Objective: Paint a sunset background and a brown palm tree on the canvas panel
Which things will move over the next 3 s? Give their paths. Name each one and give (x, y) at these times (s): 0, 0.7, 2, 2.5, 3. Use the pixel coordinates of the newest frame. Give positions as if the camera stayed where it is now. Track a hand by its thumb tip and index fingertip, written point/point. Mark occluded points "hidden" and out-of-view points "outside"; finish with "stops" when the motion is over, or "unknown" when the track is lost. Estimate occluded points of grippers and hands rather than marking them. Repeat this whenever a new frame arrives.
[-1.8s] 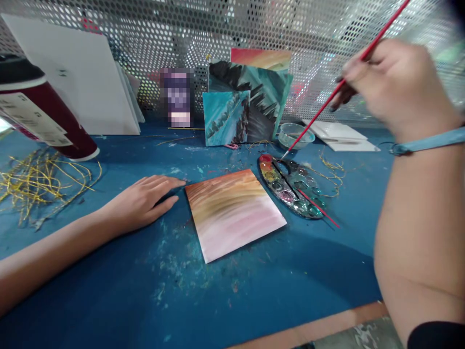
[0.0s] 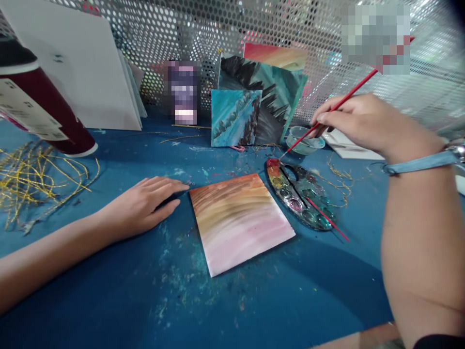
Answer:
long red paintbrush: (346, 97) (341, 102) (336, 102) (338, 100) (338, 99)
right hand: (315, 120)/(312, 129) (311, 124)/(307, 132) (307, 125)/(305, 134) (306, 123)/(305, 132) (309, 121)/(307, 131)

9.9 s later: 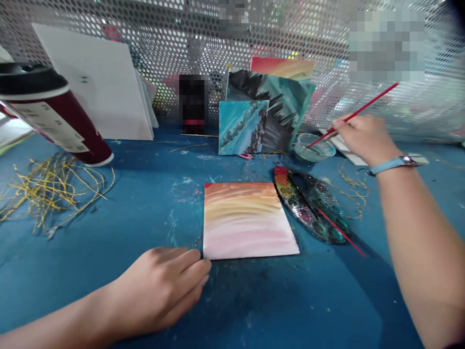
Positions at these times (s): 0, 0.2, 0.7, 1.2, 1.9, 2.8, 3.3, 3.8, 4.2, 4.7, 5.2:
long red paintbrush: (357, 118) (354, 119) (347, 115) (347, 111) (383, 104) (351, 116) (346, 115) (386, 98) (385, 100) (390, 96) (447, 146)
left hand: (205, 276)/(211, 275) (205, 274)/(212, 274) (205, 276)/(212, 274) (205, 274)/(211, 272) (204, 274)/(203, 281) (206, 273)/(204, 281) (206, 274)/(204, 281) (205, 274)/(204, 280) (205, 274)/(211, 271) (203, 275)/(205, 279) (202, 272)/(209, 269)

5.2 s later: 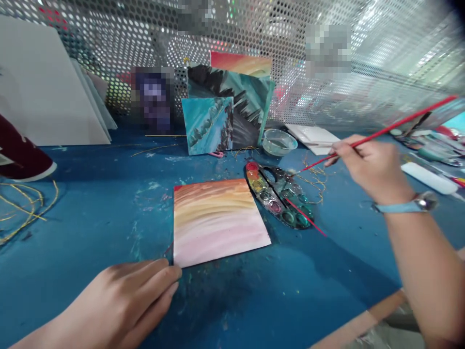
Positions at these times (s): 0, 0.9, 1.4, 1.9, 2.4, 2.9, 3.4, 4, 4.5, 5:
long red paintbrush: (374, 136) (372, 160) (377, 158) (384, 150) (386, 157) (382, 153) (392, 154) (378, 155) (369, 157) (389, 162)
left hand: (171, 286)/(182, 281) (178, 292)/(193, 277) (166, 289)/(180, 280) (171, 287)/(181, 276) (168, 289)/(180, 277) (169, 290)/(179, 279) (171, 286)/(177, 284) (177, 286)/(178, 293) (177, 283)/(179, 288) (178, 284)/(183, 284)
right hand: (331, 141)/(328, 159) (345, 157)/(338, 167) (346, 157)/(339, 168) (347, 150)/(343, 161) (350, 152)/(344, 164) (345, 152)/(341, 165) (352, 150)/(341, 165) (347, 153)/(337, 164) (343, 156)/(334, 165) (363, 156)/(345, 167)

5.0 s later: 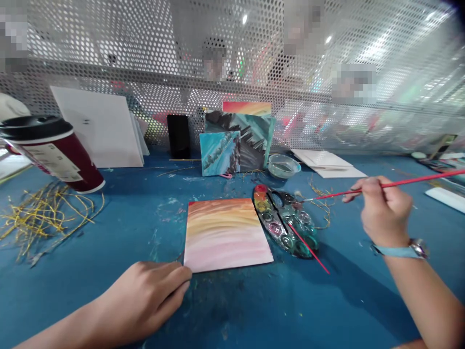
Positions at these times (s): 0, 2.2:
right hand: (357, 179)/(347, 189) (359, 173)/(359, 183)

